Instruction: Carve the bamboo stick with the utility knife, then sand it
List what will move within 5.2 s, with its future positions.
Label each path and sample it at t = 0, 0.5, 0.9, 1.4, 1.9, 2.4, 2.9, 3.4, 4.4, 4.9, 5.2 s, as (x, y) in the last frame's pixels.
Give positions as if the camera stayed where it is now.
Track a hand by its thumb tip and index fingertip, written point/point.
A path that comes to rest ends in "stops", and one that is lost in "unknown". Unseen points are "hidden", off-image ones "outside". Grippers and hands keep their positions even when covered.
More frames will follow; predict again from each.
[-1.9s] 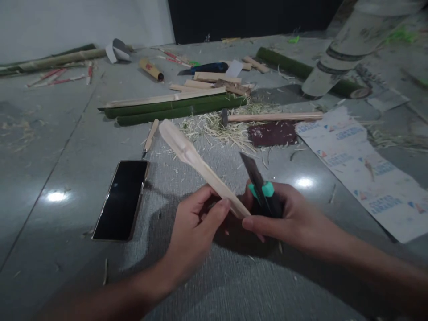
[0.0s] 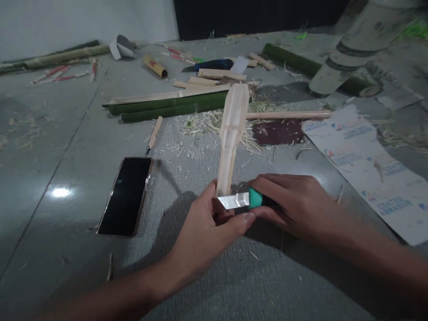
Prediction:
carved bamboo stick: (229, 153) (228, 153) (229, 156) (231, 155) (218, 153) (231, 151) (231, 155) (226, 151) (223, 154) (228, 155) (222, 152)
green and black utility knife: (255, 198) (254, 200) (255, 202) (256, 205) (259, 201) (259, 204) (257, 207) (258, 204) stops
left hand: (254, 212)/(236, 206) (248, 207)/(231, 208) (250, 207)/(236, 208) (255, 211)/(241, 210) (249, 207)/(237, 206) (259, 217)/(234, 212) (256, 213)/(236, 216) (244, 213)/(237, 213) (238, 199)/(237, 223) (241, 204)/(238, 227) (238, 204)/(237, 226)
right hand: (248, 213)/(251, 199) (252, 210)/(251, 203) (252, 213)/(251, 204) (251, 217)/(255, 210) (255, 213)/(255, 206) (256, 216)/(257, 210) (253, 219)/(257, 212) (254, 216)/(257, 211) (258, 214)/(258, 205) (256, 215)/(259, 209) (254, 212)/(258, 206)

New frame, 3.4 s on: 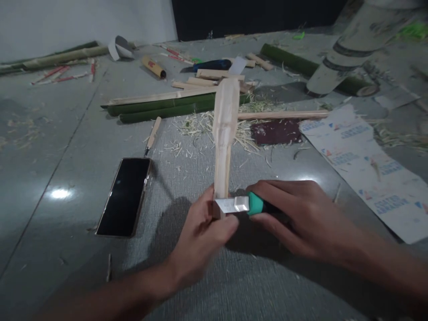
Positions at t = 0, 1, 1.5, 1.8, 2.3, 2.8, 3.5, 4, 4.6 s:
carved bamboo stick: (223, 152) (221, 154) (226, 155) (220, 152) (226, 157) (214, 159) (222, 161) (266, 190) (219, 164)
green and black utility knife: (255, 203) (259, 203) (258, 202) (257, 203) (260, 206) (253, 194) (258, 193) (297, 148) (264, 192)
left hand: (241, 213)/(234, 213) (235, 199)/(234, 223) (238, 203)/(235, 227) (235, 204)/(234, 225) (237, 205)/(238, 232) (233, 200)/(239, 213) (233, 201)/(239, 221) (258, 238)/(258, 257) (231, 200)/(238, 218)
right hand: (251, 216)/(255, 211) (255, 213)/(255, 204) (253, 215)/(256, 208) (252, 211)/(256, 206) (253, 216)/(259, 216) (249, 205)/(252, 201) (252, 203)/(255, 198) (280, 163)/(294, 175) (257, 204)/(260, 197)

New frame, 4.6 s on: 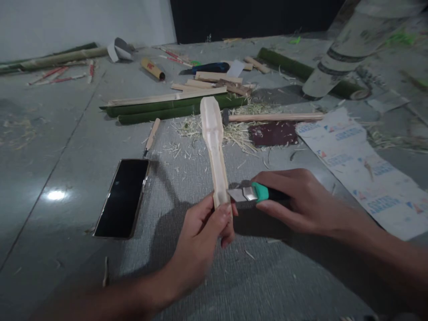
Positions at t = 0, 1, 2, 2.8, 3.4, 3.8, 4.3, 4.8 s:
carved bamboo stick: (217, 165) (225, 157) (237, 171) (228, 160) (229, 160) (230, 163) stops
green and black utility knife: (261, 193) (261, 201) (273, 178) (263, 199) (263, 197) (265, 191) stops
left hand: (229, 201)/(236, 218) (228, 204)/(231, 228) (239, 217)/(247, 241) (231, 209)/(236, 235) (232, 208)/(236, 237) (231, 210)/(240, 236) stops
right hand: (254, 204)/(257, 197) (255, 215)/(256, 203) (261, 188)/(267, 183) (253, 209)/(257, 195) (252, 207)/(260, 196) (255, 201)/(262, 192) (258, 202)/(265, 193) (260, 199)/(266, 191)

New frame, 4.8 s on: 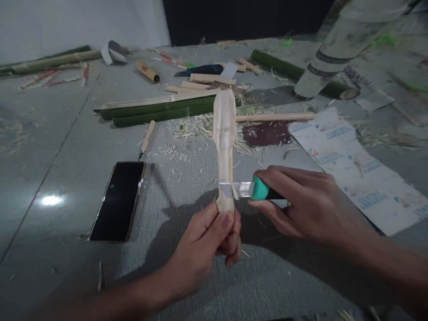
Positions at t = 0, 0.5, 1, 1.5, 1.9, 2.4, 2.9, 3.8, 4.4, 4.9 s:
carved bamboo stick: (225, 162) (218, 167) (215, 172) (208, 164) (210, 168) (209, 172) (208, 175) (213, 178) (203, 186) (210, 187)
green and black utility knife: (261, 189) (250, 186) (246, 190) (242, 188) (240, 193) (238, 197) (239, 195) (246, 198) (252, 191) (260, 184)
left hand: (227, 211)/(235, 234) (226, 197)/(228, 204) (223, 193)/(224, 209) (222, 191)/(226, 200) (230, 199)/(221, 195) (230, 198)/(223, 200) (228, 198)/(222, 212) (235, 199)/(213, 231) (216, 194)/(219, 202) (214, 193)/(222, 202)
right hand: (252, 198)/(259, 190) (243, 196)/(247, 189) (240, 199)/(250, 195) (235, 195)/(245, 192) (235, 198)/(241, 194) (237, 200)/(238, 196) (237, 202)/(238, 196) (242, 204)/(241, 195) (247, 202)/(243, 188) (259, 188)/(243, 179)

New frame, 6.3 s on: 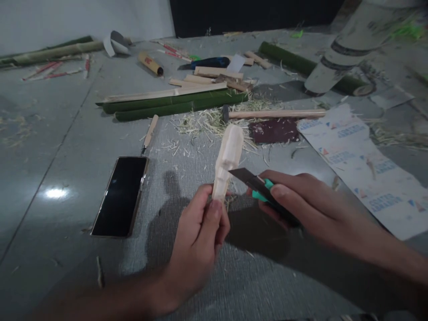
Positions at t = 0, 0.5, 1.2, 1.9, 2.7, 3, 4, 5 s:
green and black utility knife: (265, 192) (261, 201) (254, 216) (259, 211) (250, 203) (250, 204) (249, 201) (242, 205)
left hand: (221, 196)/(223, 222) (220, 194)/(235, 212) (221, 196)/(229, 219) (219, 194)/(227, 215) (247, 215)/(225, 210) (245, 208)/(233, 208) (241, 205)/(226, 221) (243, 217)/(225, 214)
right hand: (266, 190)/(277, 214) (261, 201)/(274, 225) (254, 213)/(270, 237) (256, 210)/(270, 234) (253, 211)/(241, 197) (252, 208)/(244, 198) (251, 205)/(243, 189) (244, 209)/(235, 194)

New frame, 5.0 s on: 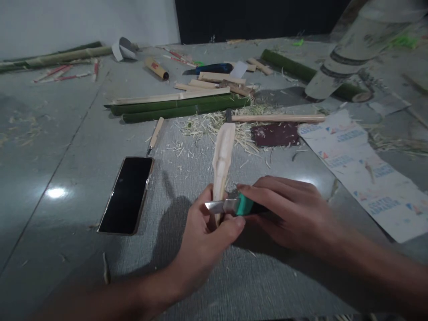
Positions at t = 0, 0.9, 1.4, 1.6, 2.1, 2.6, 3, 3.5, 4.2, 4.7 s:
green and black utility knife: (245, 205) (254, 193) (254, 195) (249, 199) (249, 200) (250, 199) (255, 189) (267, 190) (265, 186) (262, 194)
left hand: (247, 216)/(229, 213) (237, 200)/(227, 218) (224, 203)/(226, 203) (220, 203)/(226, 199) (238, 204)/(225, 207) (233, 200)/(224, 213) (233, 201)/(225, 216) (221, 192)/(221, 209) (225, 193)/(229, 217) (225, 195)/(223, 222)
right hand: (247, 209)/(238, 194) (252, 200)/(248, 180) (253, 203)/(245, 187) (249, 209)/(241, 193) (252, 206)/(242, 193) (253, 202)/(248, 188) (257, 195)/(252, 180) (265, 196)/(252, 188) (265, 192)/(260, 192) (263, 195)/(272, 216)

